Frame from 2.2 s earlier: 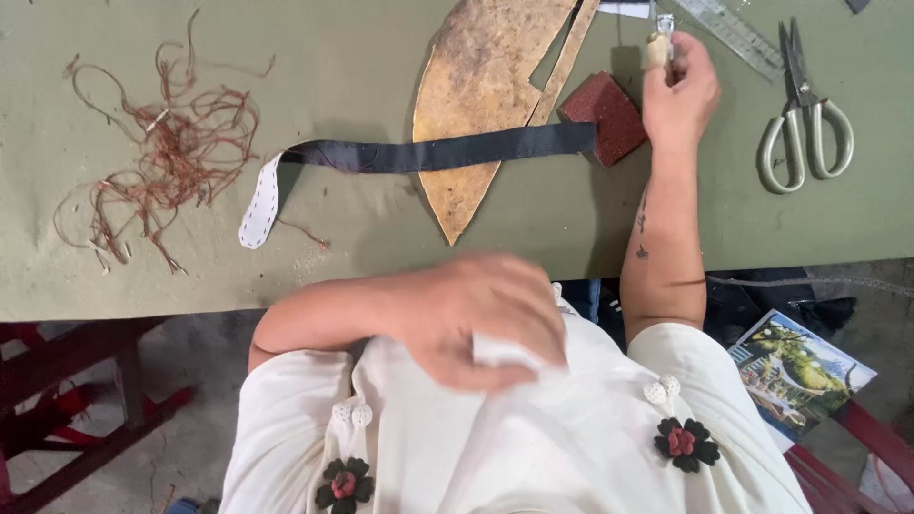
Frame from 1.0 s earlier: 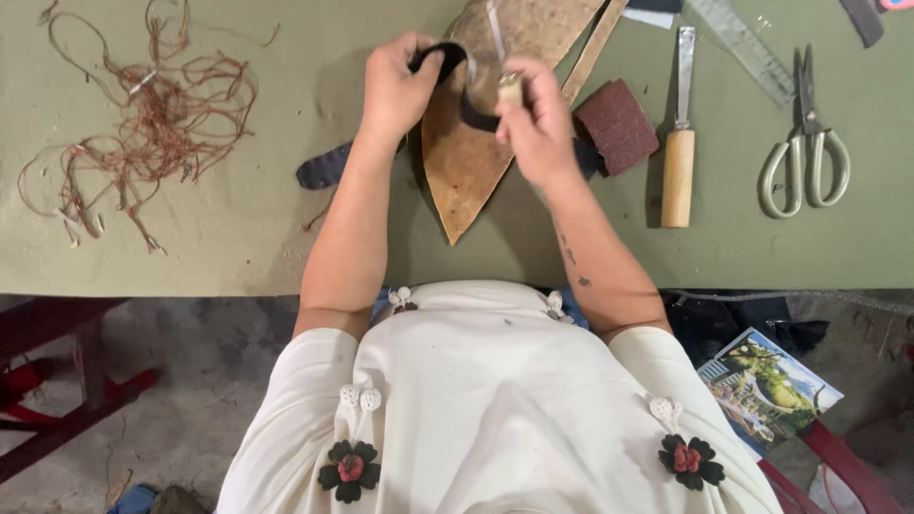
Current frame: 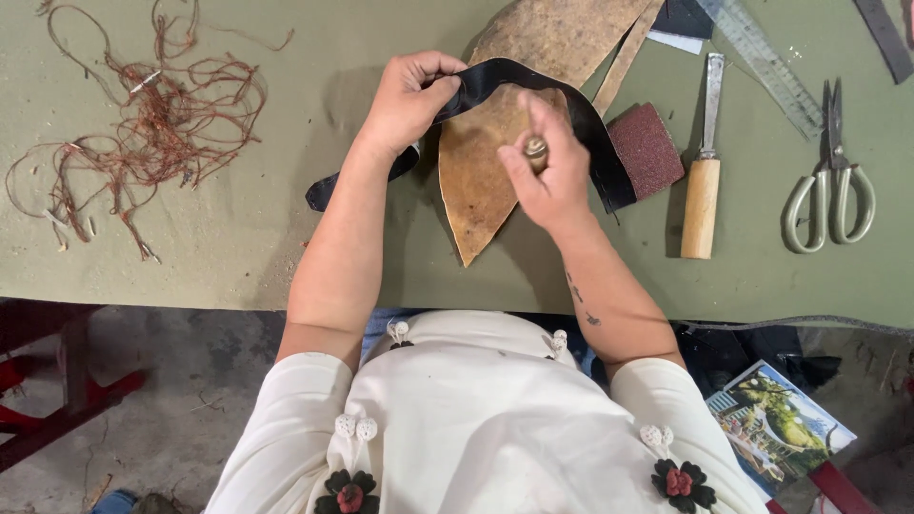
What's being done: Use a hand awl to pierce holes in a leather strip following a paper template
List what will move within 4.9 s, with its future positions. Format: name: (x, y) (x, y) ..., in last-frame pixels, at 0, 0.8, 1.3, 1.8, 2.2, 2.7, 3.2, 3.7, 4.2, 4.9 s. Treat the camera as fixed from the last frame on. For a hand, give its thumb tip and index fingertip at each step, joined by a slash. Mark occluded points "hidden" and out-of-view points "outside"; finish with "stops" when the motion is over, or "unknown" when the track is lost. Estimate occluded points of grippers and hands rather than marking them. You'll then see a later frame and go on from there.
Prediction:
black leather strip with white stitched backing: (500, 70) (467, 86) (503, 150) (513, 147) (519, 133) (521, 76) (511, 60) (513, 69) stops
wooden-handled awl: (536, 150) (567, 148) (564, 141) (561, 136) (577, 132) (637, 116) (528, 139) (515, 131) stops
left hand: (455, 80)/(473, 82) (408, 56)/(446, 52) (490, 133)/(502, 136) (512, 146)/(517, 128) (505, 150)/(509, 142) (485, 94)/(480, 97) (471, 73)/(481, 70) (477, 82)/(485, 74) stops
right hand: (508, 142)/(520, 98) (531, 132)/(541, 110) (542, 135)/(529, 88) (515, 151)/(527, 103) (520, 148)/(549, 102) (588, 94)/(639, 62) (508, 144)/(524, 104) (504, 142)/(507, 101) stops

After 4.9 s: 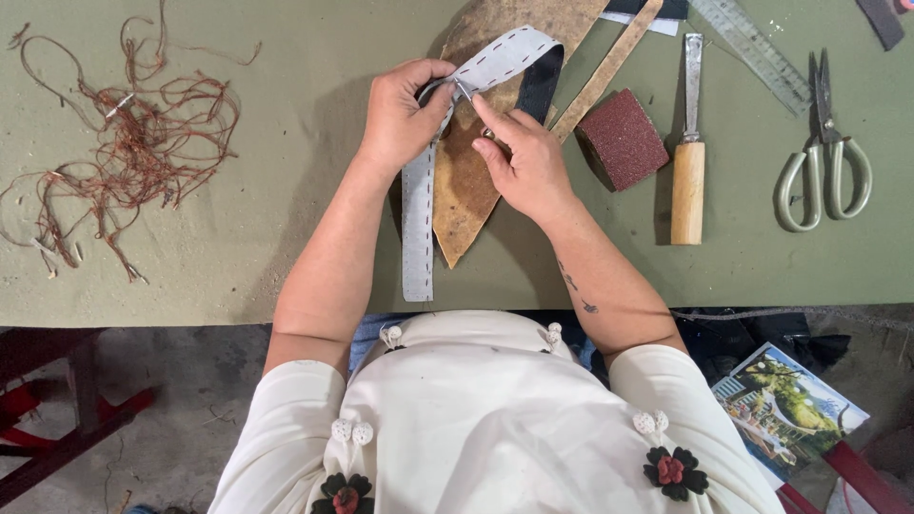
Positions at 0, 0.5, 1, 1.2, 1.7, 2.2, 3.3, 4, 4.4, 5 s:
black leather strip with white stitched backing: (478, 69) (482, 73) (491, 76) (491, 78) (495, 81) (466, 89) (483, 111) (484, 107) (495, 99) (508, 90)
wooden-handled awl: (487, 130) (486, 136) (485, 137) (487, 133) (494, 124) (525, 119) (505, 122) (489, 127) (510, 115) (500, 124)
left hand: (449, 85)/(457, 76) (455, 88)/(450, 92) (454, 89)/(460, 86) (457, 91)/(464, 87) (476, 108)/(482, 81) (302, 149)/(308, 140) (480, 99)/(483, 89) (455, 74)/(459, 77) (458, 85)/(461, 91) (482, 105)/(480, 88)
right hand: (477, 139)/(477, 97) (477, 145)/(474, 102) (476, 147)/(471, 106) (476, 145)/(472, 105) (486, 135)/(488, 96) (505, 118)/(518, 88) (494, 124)/(487, 98) (482, 141)/(482, 112) (501, 119)/(504, 91) (494, 135)/(492, 96)

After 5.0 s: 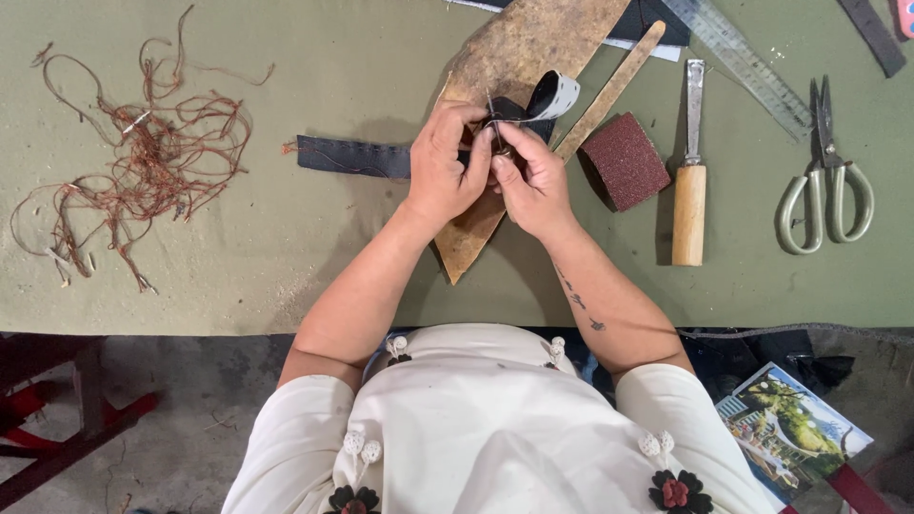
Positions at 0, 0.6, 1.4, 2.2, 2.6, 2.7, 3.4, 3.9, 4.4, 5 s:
black leather strip with white stitched backing: (511, 117) (500, 109) (515, 118) (515, 111) (502, 103) (503, 103) (505, 99) (507, 96) (508, 94) (481, 78)
wooden-handled awl: (503, 148) (524, 142) (500, 158) (498, 153) (494, 152) (491, 153) (492, 155) (496, 155) (499, 158) (509, 153)
left hand: (486, 131)/(484, 115) (410, 76)/(405, 53) (484, 135)/(485, 118) (475, 115)/(476, 118) (460, 106)/(462, 115) (457, 103)/(458, 113) (458, 103)/(460, 110) (456, 103)/(458, 113) (456, 103)/(457, 114) (439, 88)/(440, 98)
right hand: (497, 159)/(496, 122) (513, 146)/(523, 109) (493, 171)/(489, 141) (488, 161)/(490, 122) (485, 161)/(483, 122) (485, 163)/(484, 121) (488, 164)/(483, 124) (490, 164)/(485, 124) (490, 165)/(484, 127) (498, 157)/(495, 123)

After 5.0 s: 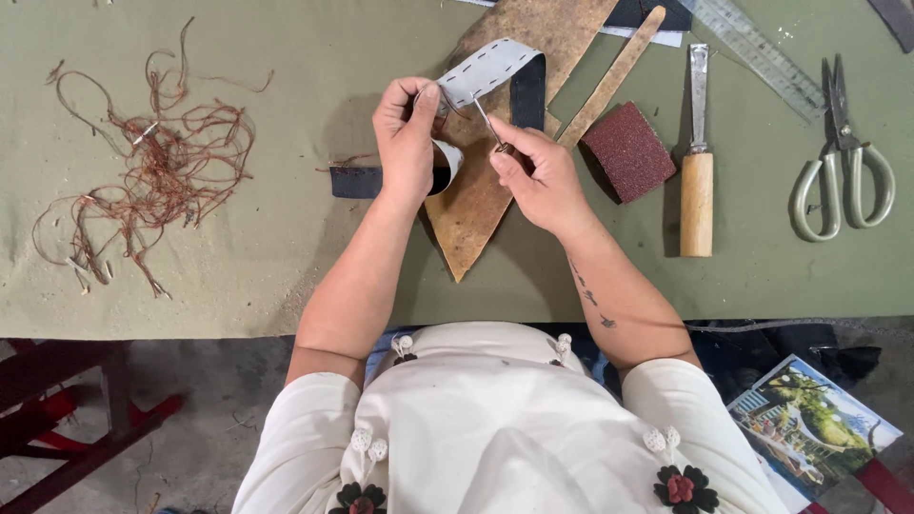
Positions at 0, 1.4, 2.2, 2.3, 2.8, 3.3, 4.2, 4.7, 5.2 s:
black leather strip with white stitched backing: (474, 74) (504, 94) (464, 66) (462, 64) (442, 69) (489, 96) (485, 140) (538, 161) (516, 104)
wooden-handled awl: (506, 148) (528, 138) (560, 127) (569, 128) (614, 126) (516, 158) (522, 166) (592, 150) (650, 119)
left hand: (432, 86)/(434, 97) (481, 113)/(483, 106) (432, 86)/(432, 75) (425, 82)/(427, 66) (421, 88)/(411, 75) (427, 120)/(484, 68) (488, 136)/(499, 90) (487, 135)/(500, 128) (481, 153)/(490, 122)
right hand: (495, 154)/(491, 119) (517, 145)/(520, 98) (556, 119)/(570, 75) (565, 111)/(581, 66) (600, 93)/(640, 53) (481, 164)/(500, 102) (490, 184)/(494, 104) (586, 150)/(574, 62) (708, 76)/(696, 65)

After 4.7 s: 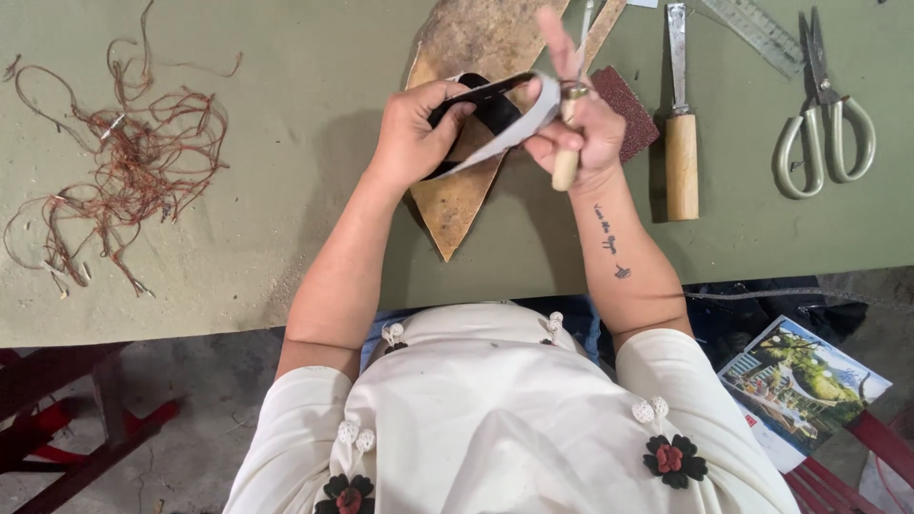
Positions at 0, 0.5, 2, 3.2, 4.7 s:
black leather strip with white stitched backing: (517, 128) (492, 71) (468, 60) (469, 60) (493, 49)
wooden-handled awl: (571, 111) (629, 79) (463, 130) stops
left hand: (464, 105)/(477, 97) (459, 125)/(466, 92) (413, 87)/(430, 74) (419, 92)/(431, 75) (440, 82)/(445, 81)
right hand: (564, 111)/(547, 20) (685, 27)/(673, 18) (461, 143)/(449, 96) stops

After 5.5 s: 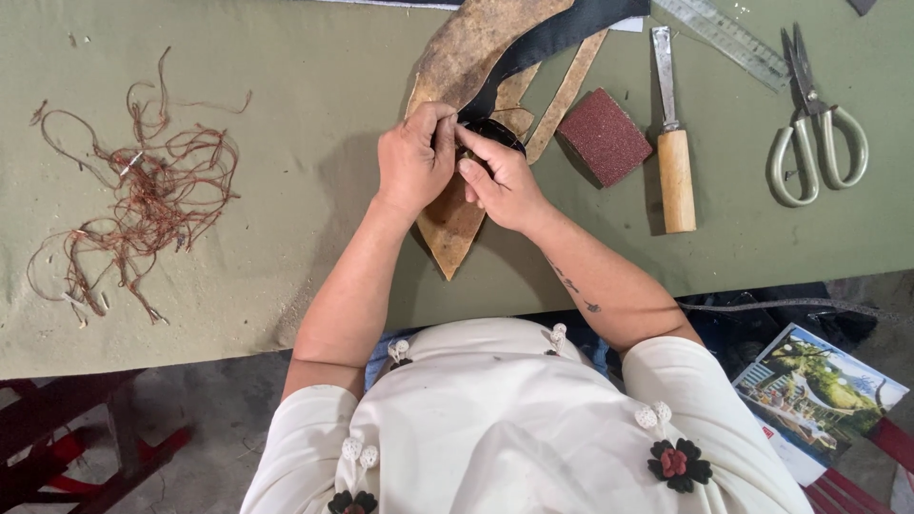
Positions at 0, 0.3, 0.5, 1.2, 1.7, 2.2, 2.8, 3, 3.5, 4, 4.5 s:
black leather strip with white stitched backing: (490, 86) (494, 92) (461, 100) (472, 96) (466, 118) stops
wooden-handled awl: (470, 156) (484, 134) (481, 140) (482, 140) (475, 144) (469, 152) (467, 156) (467, 157) (466, 158) (465, 158) (468, 165)
left hand: (446, 117)/(453, 118) (461, 129)/(446, 89) (394, 124)/(416, 106) (447, 117)/(450, 102) (453, 139)/(464, 107) (454, 138)/(457, 128) (438, 126)/(431, 125) (437, 123)/(430, 126) (439, 121)/(443, 124) stops
right hand: (462, 161)/(451, 124) (473, 145)/(477, 104) (471, 150)/(470, 112) (475, 149)/(471, 112) (471, 157)/(464, 134) (469, 160)/(454, 141) (470, 164)/(453, 138) (470, 163)/(452, 134) (470, 165)/(451, 136) (470, 165)/(450, 139) (467, 171)/(449, 152)

